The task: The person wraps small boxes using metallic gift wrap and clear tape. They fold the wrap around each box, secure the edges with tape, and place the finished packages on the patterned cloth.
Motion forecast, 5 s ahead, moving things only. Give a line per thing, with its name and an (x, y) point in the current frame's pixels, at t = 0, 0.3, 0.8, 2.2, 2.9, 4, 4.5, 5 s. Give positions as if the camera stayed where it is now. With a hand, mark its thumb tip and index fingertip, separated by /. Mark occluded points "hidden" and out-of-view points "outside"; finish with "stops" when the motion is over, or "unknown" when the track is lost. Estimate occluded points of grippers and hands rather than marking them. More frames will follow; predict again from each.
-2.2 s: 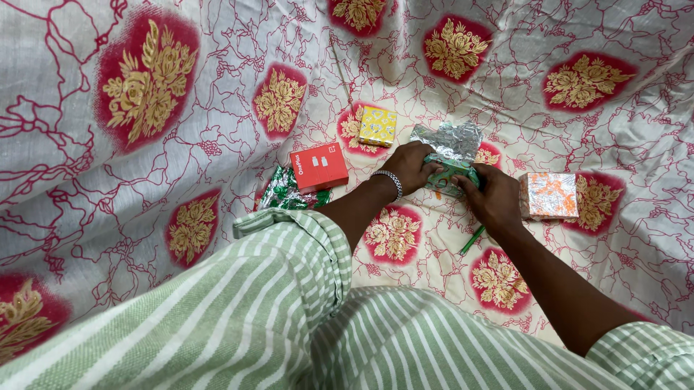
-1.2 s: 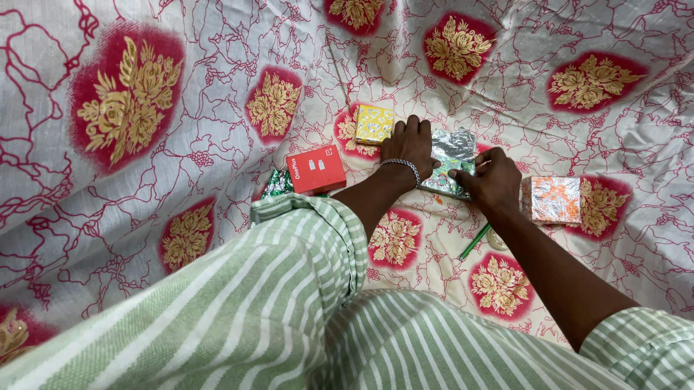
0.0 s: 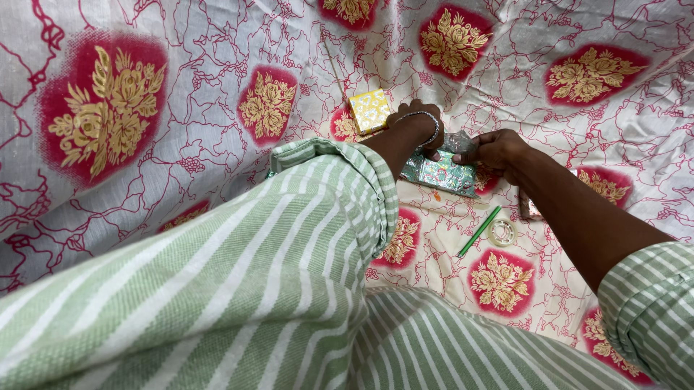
small box in green metallic gift wrap: (442, 169) (439, 168) (442, 174) (446, 189) (446, 187) (445, 190) (450, 182) (478, 186)
left hand: (437, 158)/(428, 120) (430, 150)/(418, 132) (421, 154)/(425, 151) (428, 199)/(430, 181) (427, 196)/(428, 182) (430, 201)/(425, 190) (427, 188)/(432, 172) (463, 183)/(457, 169)
right hand: (457, 158)/(464, 155) (455, 160)/(467, 159) (453, 166)/(461, 161) (459, 190)/(452, 171) (451, 215)/(458, 180) (456, 205)/(448, 183) (467, 194)/(453, 171) (480, 193)/(488, 171)

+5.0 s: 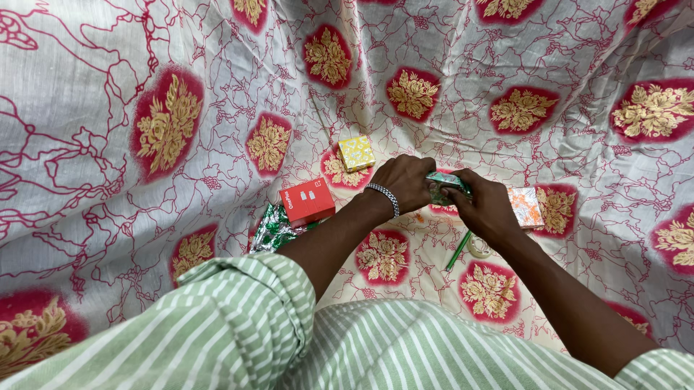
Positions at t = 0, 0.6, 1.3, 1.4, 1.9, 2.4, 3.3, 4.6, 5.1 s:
small box in green metallic gift wrap: (446, 187) (457, 189) (468, 171) (467, 174) (479, 176) (480, 179) (464, 193) (445, 192) (413, 208)
left hand: (434, 186)/(428, 176) (452, 168)/(443, 170) (444, 158)/(443, 172) (446, 162)/(444, 170) (460, 174)/(455, 185) (483, 160)/(454, 122) (461, 88)/(464, 89) (438, 199)/(446, 182) (404, 219)/(413, 201)
right hand: (448, 193)/(452, 177) (473, 183)/(475, 186) (481, 172)/(473, 181) (476, 181)/(472, 184) (496, 178)/(489, 179) (487, 180)/(489, 171) (470, 201)/(474, 187) (460, 207)/(467, 171) (481, 250)/(504, 229)

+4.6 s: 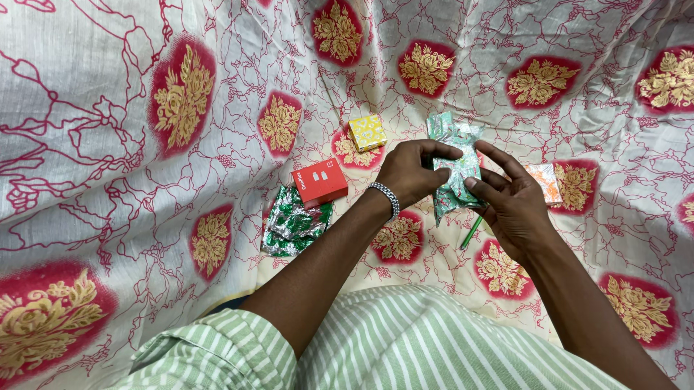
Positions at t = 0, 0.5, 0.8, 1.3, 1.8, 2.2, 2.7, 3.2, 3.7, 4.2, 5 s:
small box in green metallic gift wrap: (455, 168) (421, 186) (431, 194) (448, 160) (454, 149) (466, 151) (476, 135) (479, 133) (483, 120) (463, 111) (478, 126)
roll of clear tape: (493, 223) (493, 223) (494, 218) (493, 169) (516, 173) (503, 164) (513, 161) (513, 164) (519, 162) (546, 165) (513, 159)
green pen: (472, 232) (472, 232) (472, 232) (477, 170) (472, 216) stops
left hand: (448, 175)/(457, 158) (412, 198)/(421, 180) (419, 204)/(432, 188) (439, 175)/(452, 156) (445, 162)/(457, 144) (458, 166)/(471, 145) (464, 156)/(482, 131) (477, 149)/(489, 129) (474, 150)/(487, 118) (448, 137)/(468, 102) (483, 139)/(469, 149)
right hand: (471, 183)/(478, 146) (489, 229)/(512, 208) (482, 229)/(502, 207) (495, 179)/(487, 160) (518, 170)/(505, 161) (498, 167)/(496, 147) (510, 157)/(499, 147) (516, 157)/(502, 148) (501, 156)/(502, 146) (529, 154)/(515, 142) (520, 153)/(514, 133)

